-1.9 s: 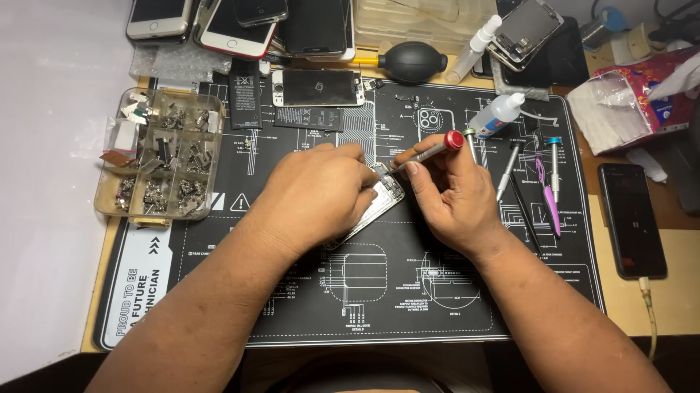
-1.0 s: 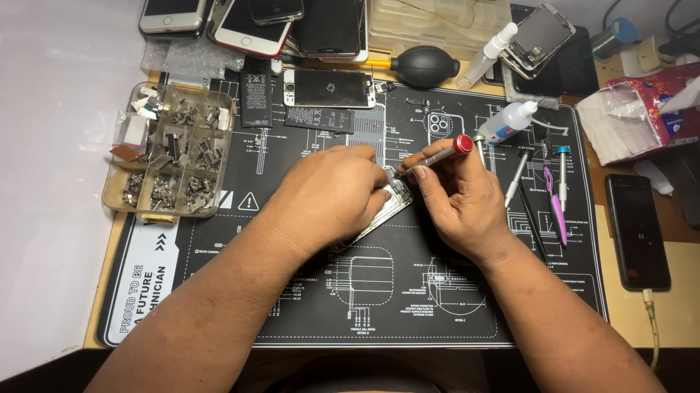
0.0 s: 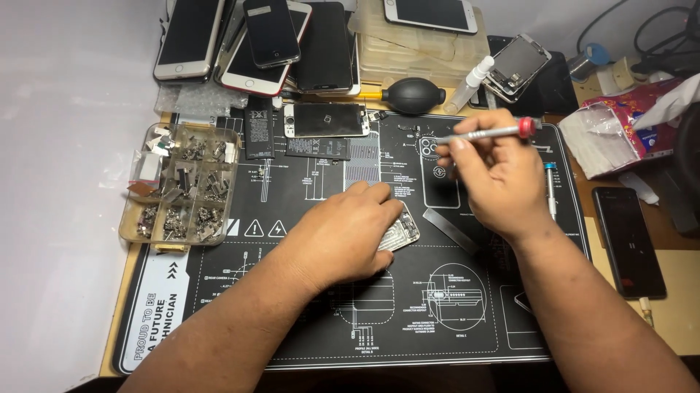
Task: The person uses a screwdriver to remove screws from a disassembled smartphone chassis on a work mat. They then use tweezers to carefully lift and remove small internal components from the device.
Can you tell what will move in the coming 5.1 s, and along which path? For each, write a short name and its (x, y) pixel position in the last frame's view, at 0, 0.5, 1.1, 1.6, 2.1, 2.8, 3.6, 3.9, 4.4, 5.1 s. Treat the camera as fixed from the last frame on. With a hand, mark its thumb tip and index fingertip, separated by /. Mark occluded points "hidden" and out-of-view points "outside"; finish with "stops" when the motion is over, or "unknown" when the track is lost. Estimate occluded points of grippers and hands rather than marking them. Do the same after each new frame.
silver screwdriver with red cap: (487, 133) (446, 142) (436, 143) (440, 142) (440, 141) (437, 147) (444, 149) (437, 151) (462, 142) (460, 147)
left hand: (385, 258)/(388, 217) (377, 195)/(383, 175) (332, 114)/(335, 114) (332, 120)/(345, 117) (333, 116)/(343, 109) (341, 158)/(370, 152) (348, 164)/(371, 161) (352, 165)/(371, 161) (388, 169)/(393, 148) (397, 170)/(405, 167)
right hand: (457, 139)/(458, 129) (426, 142)/(425, 133) (419, 144)/(417, 136) (423, 143)/(421, 135) (427, 142)/(423, 134) (422, 148)/(419, 138) (427, 153)/(425, 154) (422, 154)/(418, 156) (450, 140)/(440, 139) (458, 147)/(447, 143)

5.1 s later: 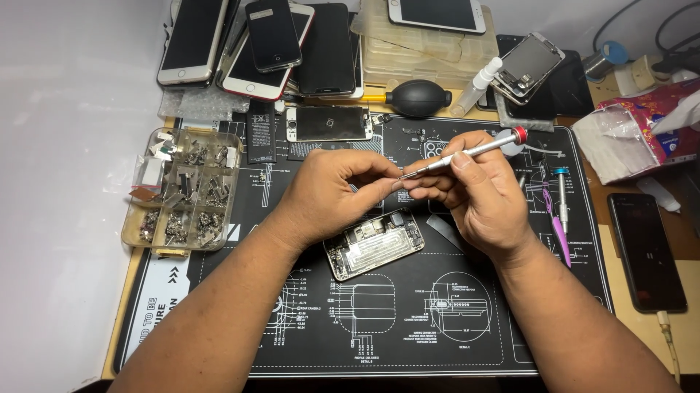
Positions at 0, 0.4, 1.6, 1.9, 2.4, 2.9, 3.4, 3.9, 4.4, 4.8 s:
silver screwdriver with red cap: (462, 156) (461, 157) (462, 159) (469, 166) (445, 195) (446, 196) (442, 202) (430, 199) (422, 202) (424, 206)
left hand: (394, 180)/(402, 177) (390, 181)/(397, 183) (389, 181)/(396, 182) (380, 189)/(384, 188) (388, 246)/(397, 244) (388, 248)/(399, 239) (389, 247)/(399, 240) (389, 247)/(401, 241) (392, 248)/(399, 243) (390, 247)/(393, 243)
right hand: (459, 156)/(448, 152) (457, 160)/(447, 154) (452, 162)/(444, 156) (447, 172)/(445, 167) (430, 206)/(422, 214) (431, 208)/(422, 225) (426, 215)/(423, 220) (416, 217)/(419, 209) (418, 228)/(435, 146) (420, 219)/(420, 174)

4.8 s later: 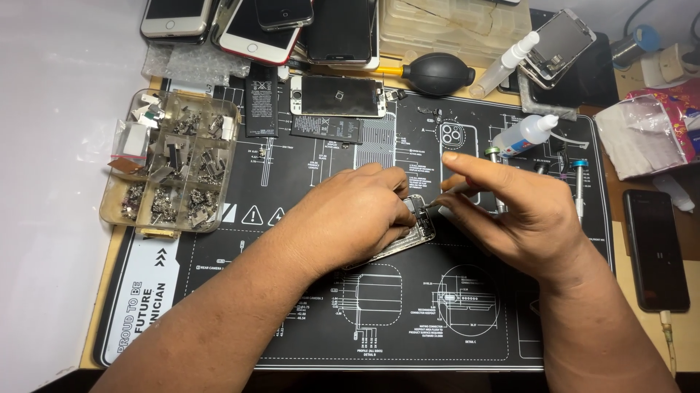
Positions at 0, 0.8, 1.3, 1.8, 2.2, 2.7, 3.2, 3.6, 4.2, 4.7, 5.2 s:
silver screwdriver with red cap: (451, 193) (450, 194) (511, 157) (490, 145) (461, 153) (509, 148) (503, 152) (508, 153) (512, 155) (514, 156) (529, 156)
left hand: (404, 234)/(407, 230) (405, 234)/(406, 231) (405, 234)/(407, 230) (406, 234)/(411, 214) (407, 240)/(410, 212) (426, 187)/(433, 155) (434, 184)/(439, 176) (432, 185)/(436, 178) (429, 187)/(435, 181) (428, 187)/(435, 179) (428, 193)/(427, 178)
right hand: (443, 207)/(451, 157) (451, 201)/(454, 149) (476, 166)/(509, 114) (467, 148)/(460, 142) (439, 155)/(433, 151) (502, 144)/(482, 146) (500, 148)/(478, 151) (506, 150)/(484, 150) (505, 155)/(487, 152) (508, 154)/(490, 151) (505, 163)/(500, 157)

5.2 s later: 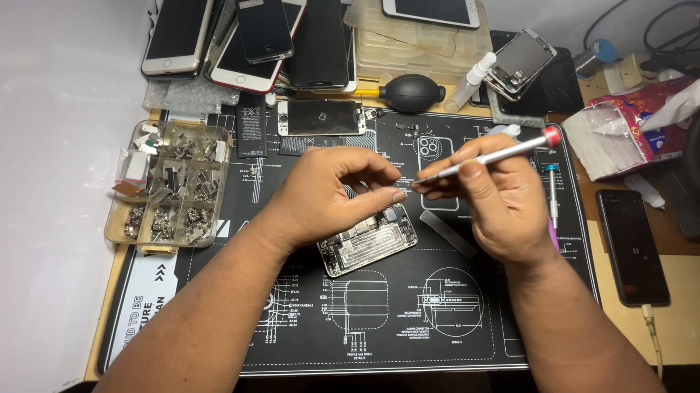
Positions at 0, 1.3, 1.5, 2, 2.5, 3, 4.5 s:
silver screwdriver with red cap: (486, 159) (436, 210) (428, 209) (425, 210) (432, 209) (438, 207) (444, 153)
left hand: (401, 198)/(400, 185) (385, 232)/(397, 210) (388, 235)/(392, 211) (389, 235)/(396, 212) (387, 235)/(396, 209) (388, 234)/(395, 208) (341, 166)/(368, 153)
right hand: (465, 167)/(462, 162) (415, 227)/(413, 219) (412, 227)/(397, 200) (439, 220)/(419, 177) (440, 216)/(424, 174) (440, 211)/(437, 172) (420, 160)/(427, 145)

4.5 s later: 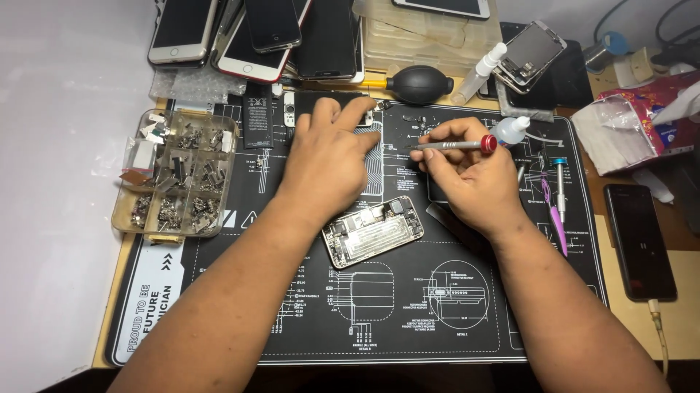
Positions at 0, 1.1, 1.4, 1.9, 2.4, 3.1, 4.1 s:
silver screwdriver with red cap: (452, 145) (445, 139) (454, 147) (461, 151) (474, 152) (456, 196) (446, 204)
left hand: (347, 158)/(374, 146) (368, 145)/(376, 128) (392, 161)/(395, 146) (392, 157)/(398, 152) (387, 164)/(389, 155) (393, 228)/(399, 216) (390, 226)/(400, 215)
right hand: (428, 152)/(435, 137) (416, 142)/(419, 130) (434, 148)/(434, 138) (442, 152)/(441, 142) (448, 154)/(451, 145) (434, 209)/(433, 213) (420, 219)/(420, 211)

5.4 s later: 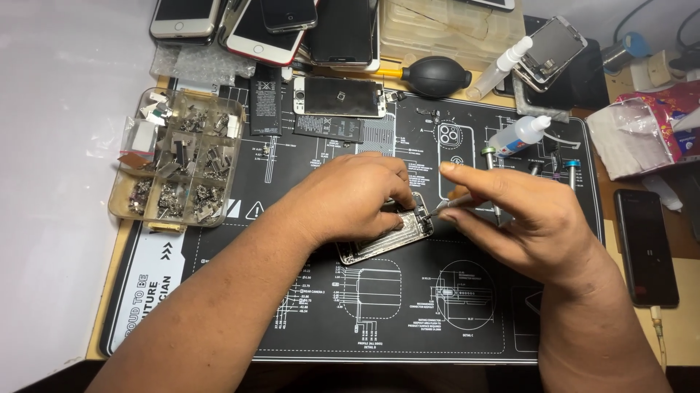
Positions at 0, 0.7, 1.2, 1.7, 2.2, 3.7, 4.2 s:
silver screwdriver with red cap: (462, 201) (459, 202) (458, 200) (458, 200) (457, 202) (463, 143) (465, 145)
left hand: (399, 223)/(410, 212) (399, 220)/(411, 212) (400, 221)/(411, 212) (400, 221)/(411, 212) (400, 223)/(410, 210) (353, 110)/(355, 121) (372, 137)/(376, 127)
right hand: (446, 220)/(448, 168) (459, 219)/(457, 159) (451, 209)/(454, 158) (457, 203)/(452, 160) (453, 213)/(448, 163) (442, 143)/(435, 135) (436, 144)/(429, 134)

